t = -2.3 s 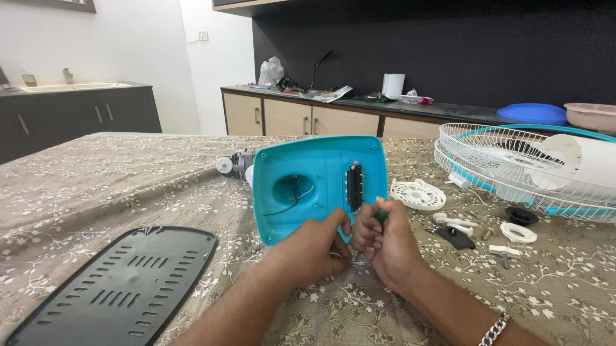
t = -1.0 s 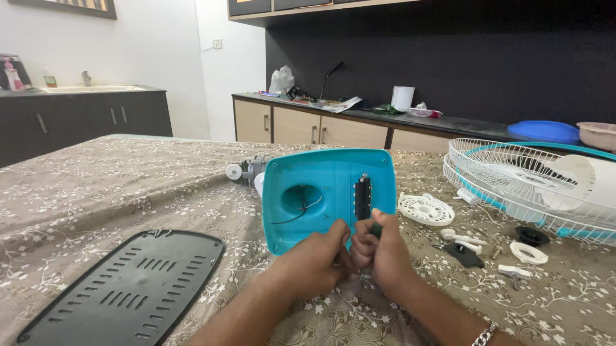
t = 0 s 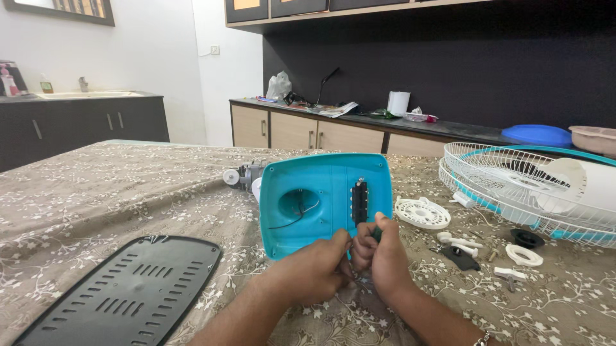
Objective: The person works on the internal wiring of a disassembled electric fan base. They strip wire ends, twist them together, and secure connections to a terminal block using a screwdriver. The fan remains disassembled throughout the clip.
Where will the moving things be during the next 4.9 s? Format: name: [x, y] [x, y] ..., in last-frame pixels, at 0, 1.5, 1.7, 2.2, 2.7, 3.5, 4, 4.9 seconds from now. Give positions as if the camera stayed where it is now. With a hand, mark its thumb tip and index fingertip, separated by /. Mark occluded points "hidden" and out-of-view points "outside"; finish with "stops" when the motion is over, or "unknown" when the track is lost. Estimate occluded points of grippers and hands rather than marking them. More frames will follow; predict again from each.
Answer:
green-handled screwdriver: [376, 235] [366, 242] [363, 240] [357, 244] [366, 237] [360, 243] [362, 237] [377, 241]
white capacitor with wire leads: hidden [331, 244] [333, 246] [334, 247] [338, 237] [328, 230] [331, 228] [345, 244]
left hand: [345, 280]/[342, 256] [330, 248]/[324, 222] [327, 248]/[326, 223] [330, 245]/[327, 221] [337, 239]/[328, 217] [331, 227]/[311, 207] [330, 229]/[314, 208] [344, 248]/[346, 240]
right hand: [381, 214]/[377, 246] [348, 242]/[356, 242] [345, 243]/[351, 230] [346, 257]/[349, 242] [348, 240]/[356, 236] [339, 239]/[339, 228] [343, 238]/[341, 235] [357, 246]/[355, 235]

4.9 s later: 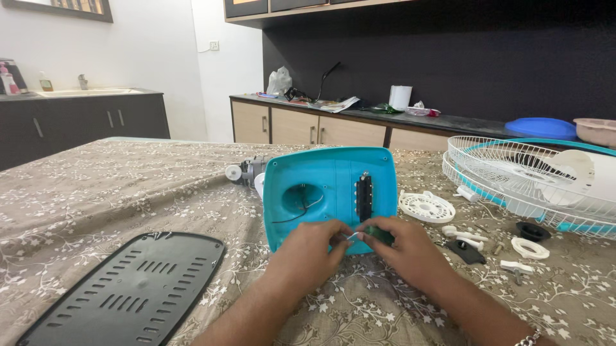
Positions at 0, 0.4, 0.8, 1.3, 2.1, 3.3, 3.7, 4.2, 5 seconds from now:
green-handled screwdriver: [381, 235] [386, 230] [383, 244] [398, 231] [390, 229] [382, 222] [381, 228] stops
white capacitor with wire leads: [348, 237] [346, 223] [332, 224] [344, 238] [346, 251] [349, 251] [344, 257] [347, 246] [347, 246]
left hand: [348, 241]/[349, 233] [344, 227]/[341, 224] [335, 247]/[343, 249] [337, 273]/[348, 269] [341, 269]/[351, 268] [351, 271]/[350, 270] [355, 271]/[350, 266] [343, 270]/[348, 265] [346, 268]/[344, 266]
right hand: [361, 240]/[359, 229] [366, 233]/[362, 220] [369, 253]/[362, 239] [390, 209]/[378, 228] [391, 208]/[394, 241] [383, 202]/[384, 232] [382, 207]/[383, 240] stops

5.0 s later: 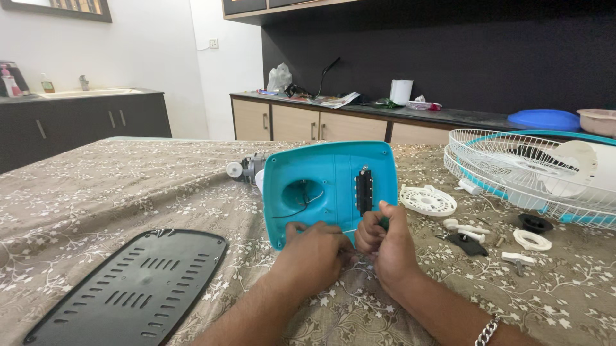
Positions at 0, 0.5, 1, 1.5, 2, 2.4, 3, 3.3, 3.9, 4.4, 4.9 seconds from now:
green-handled screwdriver: [383, 223] [384, 223] [381, 224] [380, 227] [381, 227] [378, 227] [384, 227] [383, 227] [380, 226] [367, 226] [390, 223]
white capacitor with wire leads: [347, 240] [348, 243] [348, 244] [348, 246] [346, 250] [345, 252] [348, 252] hidden hidden hidden [345, 254]
right hand: [385, 204]/[385, 236] [385, 203]/[386, 236] [382, 205]/[384, 238] [381, 208]/[382, 238] [382, 207]/[382, 239] [378, 208]/[381, 238] [385, 208]/[386, 239] [382, 207]/[385, 238] [381, 206]/[382, 237] [366, 207]/[372, 234] [395, 203]/[389, 233]

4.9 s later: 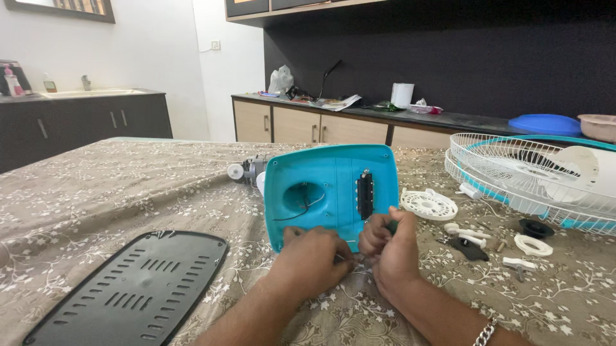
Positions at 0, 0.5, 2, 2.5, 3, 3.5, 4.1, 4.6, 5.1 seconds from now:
green-handled screwdriver: [391, 228] [385, 228] [376, 230] [370, 237] [386, 230] [393, 231] [393, 233] [389, 231] [388, 232]
right hand: [396, 208]/[389, 237] [388, 210]/[386, 240] [377, 212]/[379, 240] [368, 218]/[374, 246] [390, 213]/[386, 241] [396, 212]/[393, 243] [397, 213]/[393, 244] [389, 214]/[389, 243] [389, 214]/[388, 243]

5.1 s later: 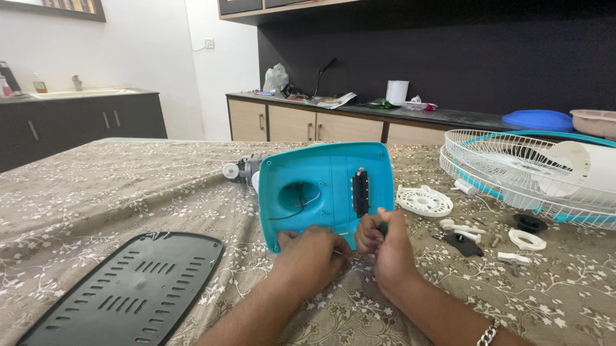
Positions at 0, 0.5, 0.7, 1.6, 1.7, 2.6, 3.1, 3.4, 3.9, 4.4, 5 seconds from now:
green-handled screwdriver: [382, 229] [384, 230] [381, 229] [373, 229] [374, 225] [371, 229] [376, 227] [374, 229] [375, 234] [416, 201] [381, 233]
white capacitor with wire leads: [342, 251] [341, 254] [340, 254] [338, 255] hidden hidden hidden hidden [338, 263] [333, 227] [338, 223]
left hand: [340, 262]/[344, 259] [344, 266]/[345, 262] [345, 269]/[345, 264] [347, 267]/[344, 262] [345, 265]/[342, 263] [347, 273]/[330, 254] [335, 272]/[339, 268] [335, 276]/[338, 273] [342, 270]/[343, 267] [342, 232]/[341, 227] [334, 224]/[334, 226]
right hand: [383, 211]/[382, 239] [386, 212]/[384, 241] [382, 211]/[381, 241] [372, 210]/[374, 238] [376, 206]/[376, 236] [374, 211]/[373, 241] [378, 209]/[376, 239] [379, 210]/[374, 240] [374, 215]/[373, 242] [388, 192]/[386, 192] [356, 234]/[353, 226]

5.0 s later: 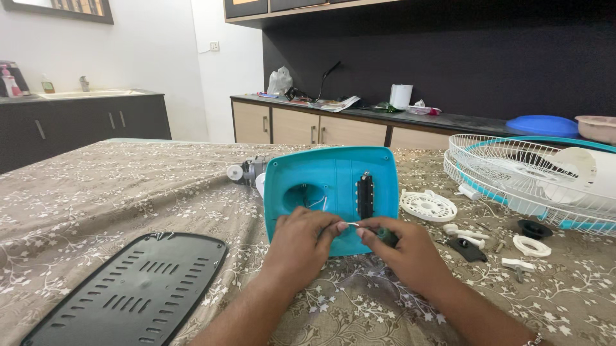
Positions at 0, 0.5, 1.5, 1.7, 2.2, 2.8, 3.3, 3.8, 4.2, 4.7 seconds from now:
green-handled screwdriver: [387, 236] [387, 235] [391, 228] [392, 228] [389, 226] [391, 226] [383, 228] [382, 233] [384, 219] [374, 229]
white capacitor with wire leads: [345, 226] [343, 232] [338, 257] [339, 257] [337, 254] [337, 256] [336, 258] [332, 236] [335, 251] [335, 256]
left hand: [341, 227]/[340, 229] [355, 237]/[350, 233] [351, 230]/[351, 220] [356, 234]/[357, 225] [345, 223]/[351, 212] [349, 222]/[348, 211] [346, 223]/[345, 215] [345, 229]/[347, 220] [345, 225]/[348, 213] [346, 223]/[347, 219]
right hand: [362, 237]/[360, 229] [365, 233]/[362, 227] [364, 224]/[364, 224] [367, 225]/[362, 223] [364, 221]/[361, 219] [357, 217]/[353, 219] [358, 218]/[353, 222] [359, 222]/[349, 224] [360, 219]/[352, 223] [368, 234]/[362, 216]

